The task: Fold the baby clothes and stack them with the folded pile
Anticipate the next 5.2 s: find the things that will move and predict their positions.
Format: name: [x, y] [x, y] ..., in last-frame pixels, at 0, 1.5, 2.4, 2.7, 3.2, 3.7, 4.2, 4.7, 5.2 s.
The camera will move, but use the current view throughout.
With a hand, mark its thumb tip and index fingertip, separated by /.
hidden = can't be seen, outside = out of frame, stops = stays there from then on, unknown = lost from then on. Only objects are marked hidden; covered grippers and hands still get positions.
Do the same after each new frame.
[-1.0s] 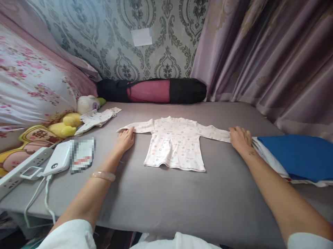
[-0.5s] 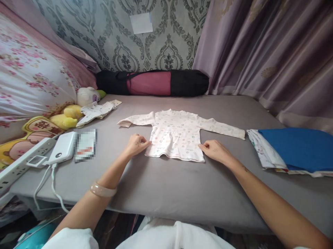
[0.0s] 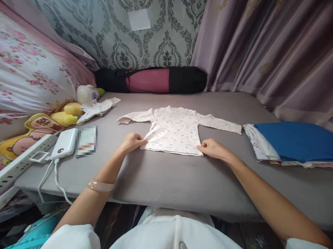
left hand: [149, 141]/[142, 144] [177, 127]/[174, 121] [178, 126]/[167, 119] [177, 126]/[167, 119] [173, 125]/[160, 120] [171, 124]/[164, 118] [168, 123]/[162, 118] [167, 125]/[164, 119] [167, 140]/[163, 129]
right hand: [198, 147]/[205, 151] [181, 123]/[183, 117] [190, 109]/[188, 109] [188, 111]/[187, 108] [180, 114]/[186, 110] [168, 108]/[165, 109] [169, 110]/[166, 106] [174, 132]/[175, 124] [179, 146]/[179, 135]

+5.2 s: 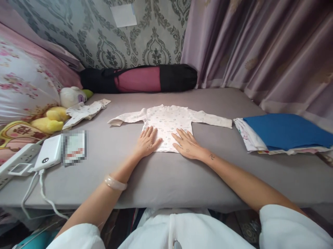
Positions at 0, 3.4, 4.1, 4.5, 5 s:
left hand: [161, 139]/[157, 129] [133, 132]/[137, 132] [162, 125]/[165, 124] [181, 118]/[186, 117] [189, 118]/[190, 113]
right hand: [174, 144]/[173, 134] [207, 111]/[209, 109] [207, 105]/[209, 100] [213, 101]/[216, 98] [226, 93]/[231, 86]

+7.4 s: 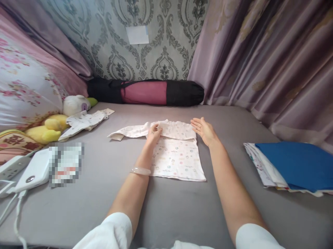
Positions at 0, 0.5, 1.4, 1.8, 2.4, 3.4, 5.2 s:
left hand: [162, 128]/[162, 124] [156, 127]/[156, 125] [156, 130]/[159, 129] [157, 130]/[160, 129] [159, 130]/[160, 126] [159, 129]/[161, 125] unknown
right hand: [201, 118]/[191, 118] [167, 133]/[169, 127] [176, 133]/[182, 127] [183, 132]/[190, 127] [180, 130]/[184, 124] [163, 129]/[164, 122] [150, 130]/[152, 124]

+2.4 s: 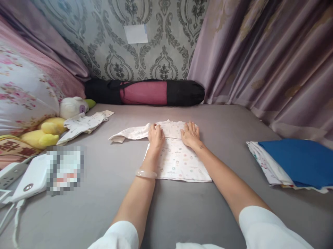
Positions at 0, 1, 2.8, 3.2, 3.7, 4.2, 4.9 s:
right hand: [182, 130]/[186, 124] [165, 129]/[165, 123] [152, 131]/[153, 125] [152, 131]/[154, 124] [147, 133]/[154, 125] [164, 122]/[162, 119] [186, 122]/[178, 125]

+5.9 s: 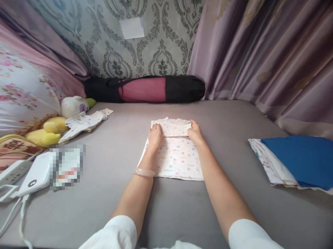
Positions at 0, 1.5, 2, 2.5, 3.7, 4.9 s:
left hand: [160, 131]/[161, 126] [165, 129]/[158, 124] [171, 132]/[170, 126] [168, 130]/[164, 125] [161, 128]/[155, 124] [173, 168]/[173, 152]
right hand: [189, 129]/[189, 120] [184, 130]/[188, 124] [174, 132]/[174, 126] [179, 130]/[183, 124] [187, 129]/[193, 124] [175, 164]/[174, 150]

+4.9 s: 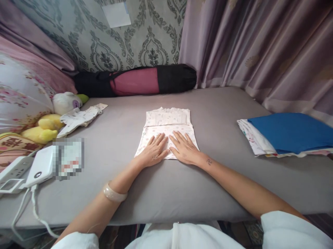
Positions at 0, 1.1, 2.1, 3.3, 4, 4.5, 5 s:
white patterned long-sleeved baby shirt: [168, 132] [168, 134] [168, 136] [171, 129] [171, 125] stops
left hand: [169, 151]/[169, 138] [143, 151]/[140, 146] [139, 160]/[141, 153] [146, 124]/[145, 127] [147, 118]/[148, 121] [148, 119]/[146, 118] [167, 125]/[167, 117]
right hand: [171, 148]/[169, 136] [196, 150]/[200, 154] [203, 147]/[201, 149] [194, 122]/[195, 125] [193, 116]/[193, 118] [196, 118]/[195, 117] [169, 124]/[167, 117]

